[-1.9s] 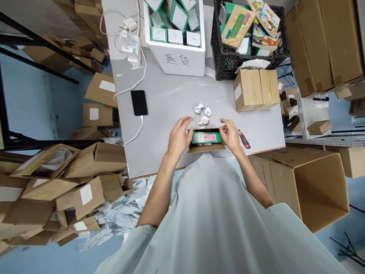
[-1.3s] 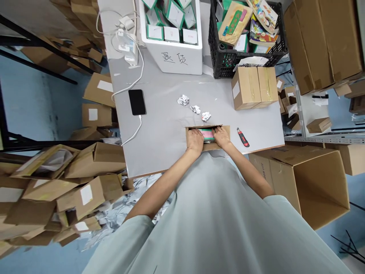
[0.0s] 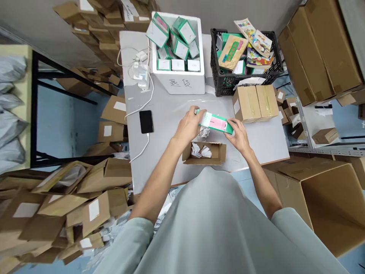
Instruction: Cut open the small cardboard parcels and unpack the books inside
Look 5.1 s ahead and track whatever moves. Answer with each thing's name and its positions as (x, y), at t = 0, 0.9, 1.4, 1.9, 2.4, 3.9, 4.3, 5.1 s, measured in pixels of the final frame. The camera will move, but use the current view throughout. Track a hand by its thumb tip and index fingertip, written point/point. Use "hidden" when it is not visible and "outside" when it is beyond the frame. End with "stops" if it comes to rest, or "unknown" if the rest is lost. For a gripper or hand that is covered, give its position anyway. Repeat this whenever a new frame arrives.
open small cardboard box: (204, 153) (204, 153) (204, 153) (204, 153) (205, 154) (154, 164) stops
green and pink product box: (216, 123) (221, 125) (221, 125) (221, 125) (221, 125) (221, 125) (222, 126) (213, 145)
crumpled white paper balls: (204, 132) (197, 128) (198, 131) (199, 141) (207, 153) (161, 160) stops
left hand: (196, 127)/(205, 112) (188, 126)/(186, 111) (197, 136)/(197, 128) (196, 148)/(196, 133) (198, 163)/(199, 149) (139, 171)/(134, 165) (202, 152)/(201, 154) (200, 154)/(195, 150)
right hand: (226, 133)/(224, 120) (206, 135)/(208, 127) (192, 133)/(197, 128) unknown

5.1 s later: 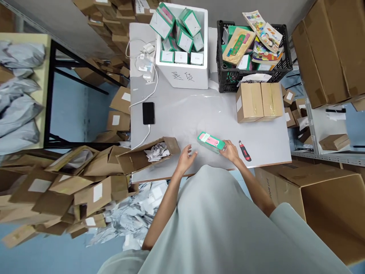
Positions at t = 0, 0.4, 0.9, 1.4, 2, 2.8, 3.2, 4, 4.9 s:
green and pink product box: (212, 142) (207, 152) (202, 153) (202, 160) (201, 163) (207, 151) (211, 150) (211, 151) (211, 157)
left hand: (197, 150)/(192, 145) (194, 156)/(196, 148) (192, 172)/(196, 155) (182, 176)/(188, 162) (185, 179)/(190, 164) (202, 166)/(205, 157) (206, 166)/(204, 154) (206, 170)/(204, 154) (202, 177)/(208, 163)
right hand: (221, 150)/(221, 141) (223, 157)/(220, 145) (209, 146)/(213, 135) (200, 153)/(208, 147) (206, 155)/(209, 149) (221, 148)/(218, 137) (217, 150)/(218, 138) (214, 153)/(216, 141) (220, 157)/(215, 146)

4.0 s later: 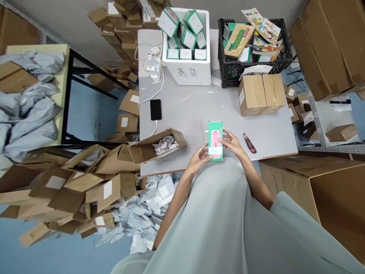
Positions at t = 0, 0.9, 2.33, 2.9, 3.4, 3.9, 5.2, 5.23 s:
left hand: (212, 156)/(209, 143) (209, 161)/(213, 150) (209, 159)/(211, 149) (213, 159)/(212, 147) (210, 159)/(211, 148) (212, 162)/(207, 146) stops
right hand: (219, 139)/(220, 130) (225, 140)/(220, 134) (223, 139)/(223, 127) (222, 140)/(225, 128) (220, 140)/(223, 126) (217, 153)/(217, 135) (222, 149)/(221, 136) (221, 150)/(219, 137)

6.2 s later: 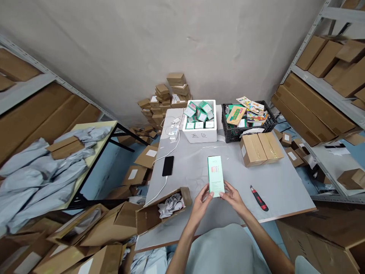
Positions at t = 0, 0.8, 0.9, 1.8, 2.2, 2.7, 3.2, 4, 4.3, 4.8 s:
open small cardboard box: (165, 209) (165, 209) (165, 209) (165, 209) (165, 209) (166, 215) outside hidden hidden hidden
green and pink product box: (216, 176) (207, 142) (207, 125) stops
crumpled white paper balls: (171, 205) (171, 205) (171, 205) (171, 205) (171, 205) (170, 209) outside hidden hidden hidden
left hand: (213, 192)/(210, 184) (204, 151)/(203, 148) (204, 135)/(202, 133) (199, 208)/(199, 203) (139, 237)/(139, 234) unknown
right hand: (220, 194)/(220, 180) (209, 152)/(213, 150) (208, 135)/(211, 134) (206, 184)/(206, 181) (193, 202)/(194, 197) (172, 216)/(179, 211) outside (172, 232)/(180, 227) (229, 219)/(230, 214) (271, 165)/(276, 159)

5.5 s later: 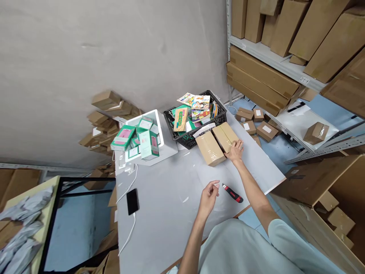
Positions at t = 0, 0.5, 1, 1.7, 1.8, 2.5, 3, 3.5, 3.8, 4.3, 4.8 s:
taped cardboard parcel with white label: (226, 138) (240, 149) (212, 213) (163, 227) (166, 226) (178, 218) (180, 217) (183, 210) (179, 210) (179, 224) (184, 223)
left hand: (219, 185)/(220, 183) (214, 203)/(216, 199) (182, 219)/(184, 205) (156, 241)/(152, 231) (160, 241)/(155, 233) (171, 237)/(165, 232) (169, 230)/(168, 225) (177, 235)/(176, 227) (174, 236)/(171, 230) (165, 232)/(166, 229) (173, 246)/(174, 237)
right hand: (223, 153)/(234, 141) (240, 161)/(252, 153) (225, 231)/(235, 207) (185, 238)/(174, 217) (189, 235)/(175, 216) (202, 220)/(189, 200) (197, 208)/(200, 198) (201, 213)/(204, 203) (198, 214)/(202, 205) (193, 210)/(200, 209) (204, 223)/(205, 219)

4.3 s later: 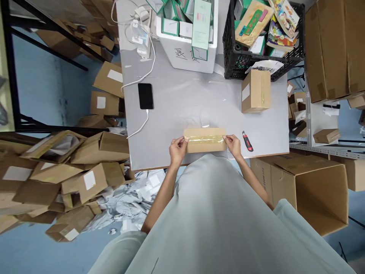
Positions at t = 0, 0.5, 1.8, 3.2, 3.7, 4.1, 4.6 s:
taped cardboard parcel with white label: (205, 140) (205, 142) (208, 135) (220, 132) (211, 134) (210, 140) (211, 126)
left hand: (187, 139)/(185, 138) (188, 153)/(187, 147) (184, 138)/(192, 144) (205, 134)/(204, 133) (192, 132)/(198, 133) (196, 134)/(200, 138) (186, 124)/(192, 122)
right hand: (223, 136)/(223, 139) (222, 150)/(221, 148) (228, 138)/(222, 138) (232, 131)/(228, 129) (230, 132)/(222, 134) (224, 134)/(219, 138) (234, 127)/(226, 122)

